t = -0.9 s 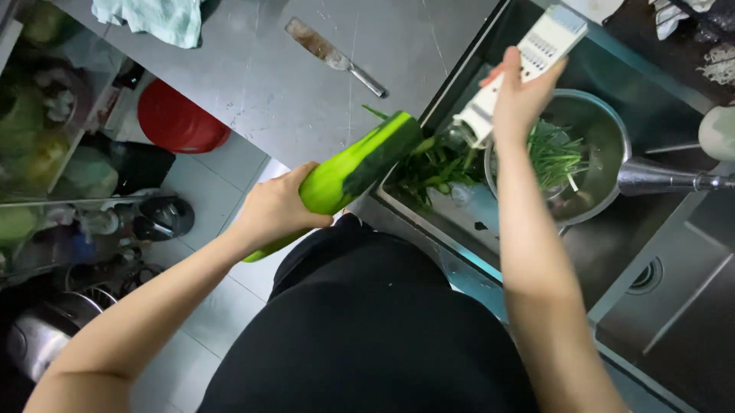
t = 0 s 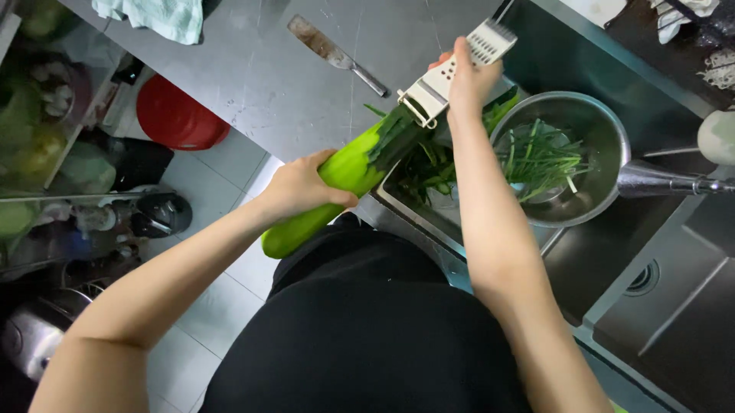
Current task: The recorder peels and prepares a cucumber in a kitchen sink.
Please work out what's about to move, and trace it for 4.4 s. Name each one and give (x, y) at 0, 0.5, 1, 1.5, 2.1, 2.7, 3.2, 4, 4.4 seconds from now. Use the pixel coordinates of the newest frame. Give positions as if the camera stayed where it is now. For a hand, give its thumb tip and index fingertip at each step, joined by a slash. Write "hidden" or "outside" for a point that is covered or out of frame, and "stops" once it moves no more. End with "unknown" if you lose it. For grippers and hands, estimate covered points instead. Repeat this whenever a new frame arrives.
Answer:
large green cucumber: (342, 178) (334, 177) (333, 163) (332, 157) (328, 172) (336, 175) (331, 166) (319, 164) (324, 171)
white grater-peeler: (457, 73) (497, 61) (534, 63) (512, 66) (543, 69) (426, 90) (507, 60) (516, 68) (423, 78)
left hand: (349, 206)/(338, 157) (335, 207)/(328, 170) (333, 202)/(319, 140) (321, 201)/(312, 134) (319, 212)/(311, 147) (345, 194)/(336, 149) (326, 190)/(328, 160) (311, 183)/(318, 166) (326, 160)/(341, 162)
right hand: (465, 38)/(473, 41) (481, 44)/(504, 28) (538, 32)/(543, 33) (500, 50)/(516, 37) (538, 38)/(556, 41) (442, 51)/(450, 51) (500, 37)/(531, 22) (511, 45)/(538, 37) (433, 38)/(439, 39)

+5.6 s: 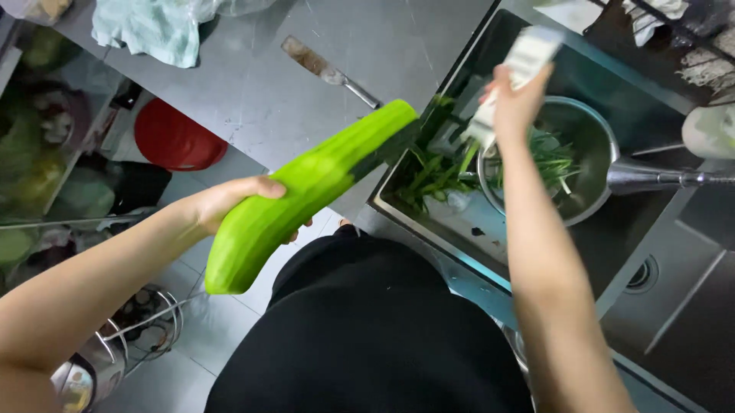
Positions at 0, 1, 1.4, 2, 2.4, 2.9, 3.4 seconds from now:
large green cucumber: (308, 187) (366, 143) (364, 148) (343, 167) (322, 164) (327, 182) (318, 181)
white grater-peeler: (512, 87) (540, 127) (607, 92) (537, 66) (504, 46) (465, 62) (469, 64)
left hand: (285, 188)/(319, 194) (360, 182)/(355, 122) (361, 183)/(348, 122) (335, 200)/(332, 142) (327, 189)/(324, 152) (339, 194)/(339, 159) (333, 184)/(337, 166)
right hand: (501, 63)/(527, 52) (531, 98)/(544, 89) (584, 69)/(600, 41) (532, 44)/(564, 40) (474, 40)/(502, 22) (471, 27)/(485, 27) (459, 39)/(473, 33)

